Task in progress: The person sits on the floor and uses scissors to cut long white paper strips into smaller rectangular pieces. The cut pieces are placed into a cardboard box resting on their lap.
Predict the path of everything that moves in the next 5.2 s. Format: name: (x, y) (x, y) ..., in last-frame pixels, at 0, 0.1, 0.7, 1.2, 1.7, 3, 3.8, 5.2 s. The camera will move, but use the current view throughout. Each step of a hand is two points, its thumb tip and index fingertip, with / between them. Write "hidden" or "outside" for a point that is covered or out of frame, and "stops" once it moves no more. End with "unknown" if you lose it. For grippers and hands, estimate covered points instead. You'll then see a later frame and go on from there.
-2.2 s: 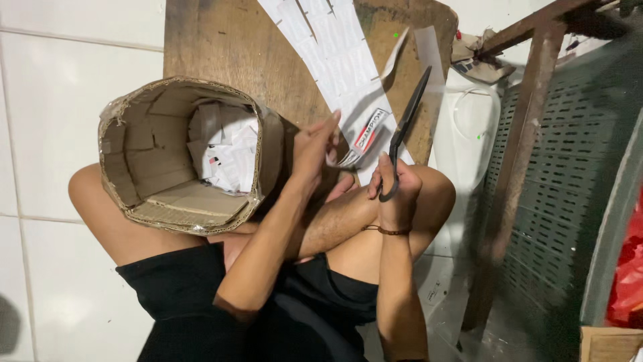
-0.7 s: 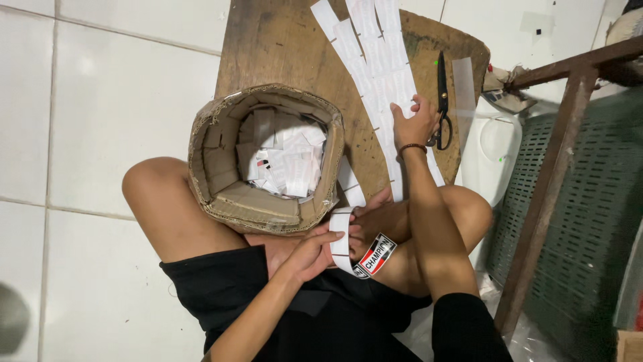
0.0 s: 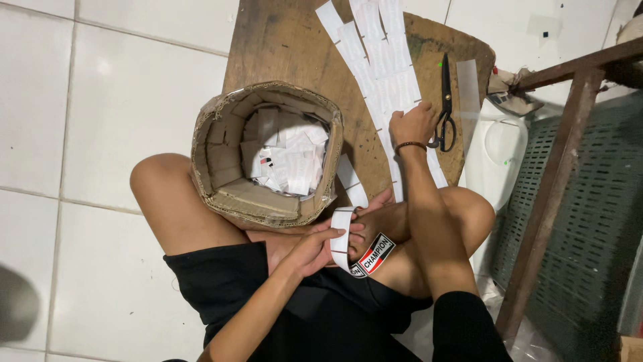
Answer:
white Champion label strips: (341, 239) (340, 239) (339, 239) (336, 239) (338, 238) (339, 237) (340, 239) (354, 243)
left hand: (347, 238)/(358, 222) (347, 238)/(357, 222) (345, 237)/(356, 220) (345, 237)/(357, 219) (345, 237)/(356, 220) (344, 237)/(356, 219) (347, 238)/(353, 231) (357, 212)/(378, 210)
right hand: (404, 118)/(422, 113) (402, 119)/(422, 112) (398, 136)/(422, 122) (399, 128)/(415, 120) (400, 118)/(415, 108) (400, 111)/(413, 104) (406, 109)/(413, 103) (360, 235)/(368, 239)

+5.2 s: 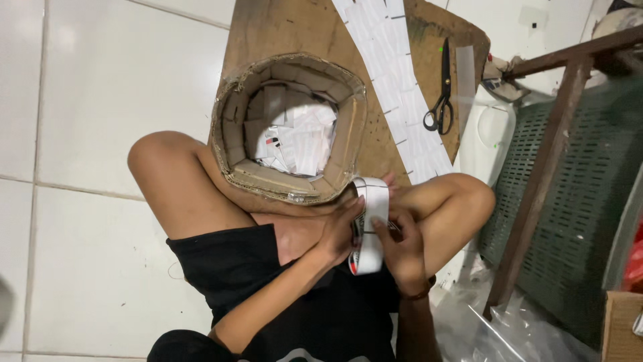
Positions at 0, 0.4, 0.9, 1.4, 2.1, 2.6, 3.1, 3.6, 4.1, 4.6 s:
white Champion label strips: (370, 223) (387, 243) (407, 219) (401, 249) (371, 252) (385, 252) (387, 253) (378, 241) (378, 241) (350, 242)
left hand: (376, 192)/(394, 191) (401, 221)/(415, 201) (456, 214)/(484, 188) (381, 300)/(414, 221) (367, 286)/(393, 287) (386, 286)/(388, 307) (386, 286)/(384, 315) (374, 271)/(405, 266) (373, 269)/(404, 255) (343, 260)/(354, 291)
right hand: (374, 216)/(380, 219) (383, 276)/(389, 271) (374, 273)/(375, 255) (398, 268)/(413, 262) (429, 209)/(442, 214) (445, 204)/(454, 209) (443, 204)/(460, 217) (444, 203)/(442, 203) (425, 210)/(430, 219) (481, 175)/(491, 172)

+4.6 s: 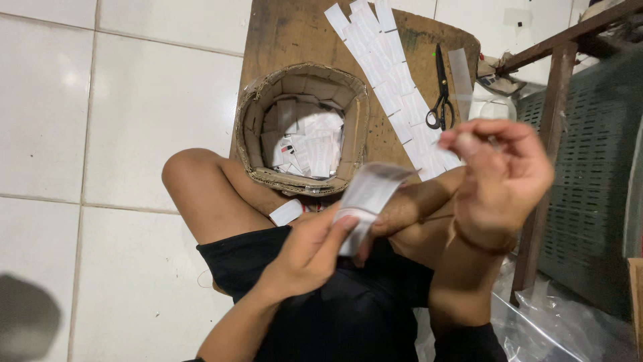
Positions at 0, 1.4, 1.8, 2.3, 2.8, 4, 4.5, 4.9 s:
black scissors: (442, 90) (379, 236) (338, 206) (342, 207) (343, 208) (406, 100) (366, 190) (339, 204)
white Champion label strips: (360, 209) (290, 165) (292, 166) (294, 168) (295, 167) (293, 200) (266, 162) (285, 164)
left hand: (354, 223)/(368, 255) (302, 164)/(311, 185) (303, 168)/(302, 189) (306, 168)/(308, 191) (307, 170)/(309, 191) (302, 214)/(290, 233) (273, 162)/(278, 186) (295, 169)/(299, 187)
right hand: (470, 140)/(478, 135) (389, 254)/(392, 271) (353, 244)/(352, 244) (350, 239)/(353, 241) (350, 242)/(356, 246) (352, 171)/(375, 162) (371, 241)/(355, 228) (344, 244)/(344, 242)

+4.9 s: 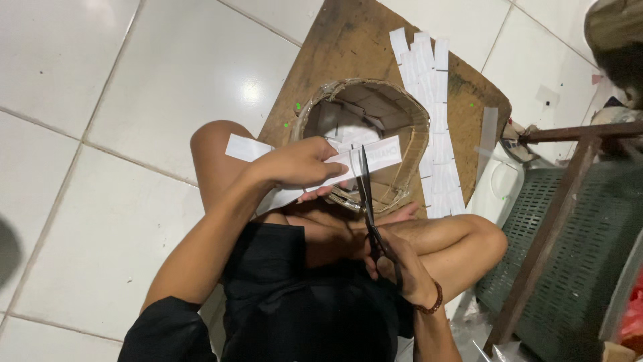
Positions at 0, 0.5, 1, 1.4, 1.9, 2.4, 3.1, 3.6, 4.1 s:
black scissors: (371, 221) (361, 216) (362, 215) (362, 213) (362, 213) (373, 213) (427, 138) (488, 131) (375, 239)
white Champion label strips: (337, 168) (330, 169) (332, 169) (332, 168) (334, 168) (315, 181) (323, 212) (342, 190) (350, 172)
left hand: (345, 176)/(343, 195) (346, 176)/(345, 194) (345, 177)/(346, 193) (346, 176)/(344, 193) (347, 177)/(343, 194) (346, 180)/(344, 197) (363, 221)/(341, 239) (336, 202)/(322, 221) (346, 182)/(337, 199)
right hand: (377, 263)/(368, 259) (374, 262)/(359, 253) (374, 259)/(362, 254) (382, 243)/(363, 256) (364, 252)/(363, 258) (366, 246)/(369, 253) (367, 197)/(393, 192) (421, 176)/(439, 179) (377, 282)/(371, 278)

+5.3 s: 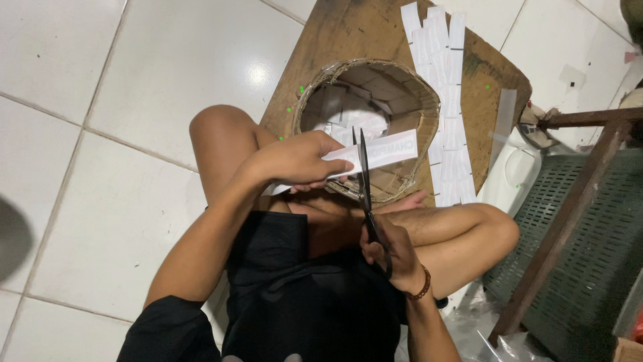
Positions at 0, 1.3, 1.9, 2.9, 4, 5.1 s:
black scissors: (368, 205) (389, 152) (395, 227) (365, 209) (366, 205) (385, 224)
white Champion label strips: (350, 159) (328, 205) (358, 160) (354, 164) (339, 167) (372, 157)
left hand: (347, 172)/(340, 189) (367, 210)/(359, 223) (347, 173)/(342, 190) (348, 173)/(344, 187) (347, 173)/(342, 190) (354, 172)/(339, 187)
right hand: (369, 249)/(363, 248) (374, 195)/(378, 206) (391, 263)/(379, 255) (362, 249)/(358, 249) (358, 239)/(368, 250) (390, 265)/(369, 249)

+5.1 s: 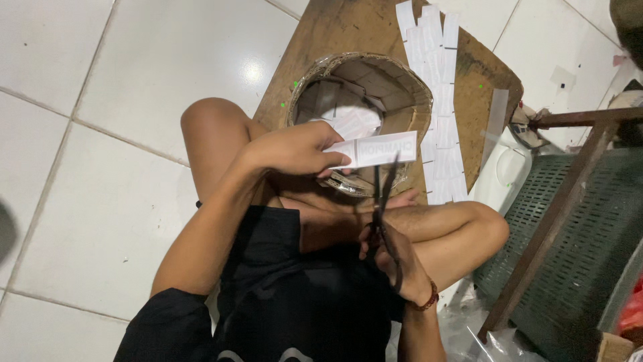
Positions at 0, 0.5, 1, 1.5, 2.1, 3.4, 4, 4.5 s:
black scissors: (379, 219) (357, 204) (358, 200) (373, 193) (505, 173) (516, 150) (478, 137) (492, 146)
white Champion label strips: (367, 152) (370, 159) (371, 153) (342, 158) hidden hidden hidden hidden
second bunch of white Champion label strips: hidden hidden hidden hidden hidden (434, 113) (423, 211) (417, 237)
left hand: (348, 167)/(333, 181) (346, 171)/(335, 181) (346, 170)/(337, 180) (344, 170)/(330, 186) (439, 188)/(436, 171) (444, 129)/(434, 126) (438, 221)/(431, 236) (382, 284)/(371, 284)
right hand: (383, 260)/(362, 244) (356, 244)/(349, 244) (354, 235)/(355, 249) (361, 228)/(369, 245) (468, 194)/(457, 215) (466, 168)/(458, 185) (454, 154)/(452, 168) (434, 217)/(423, 204)

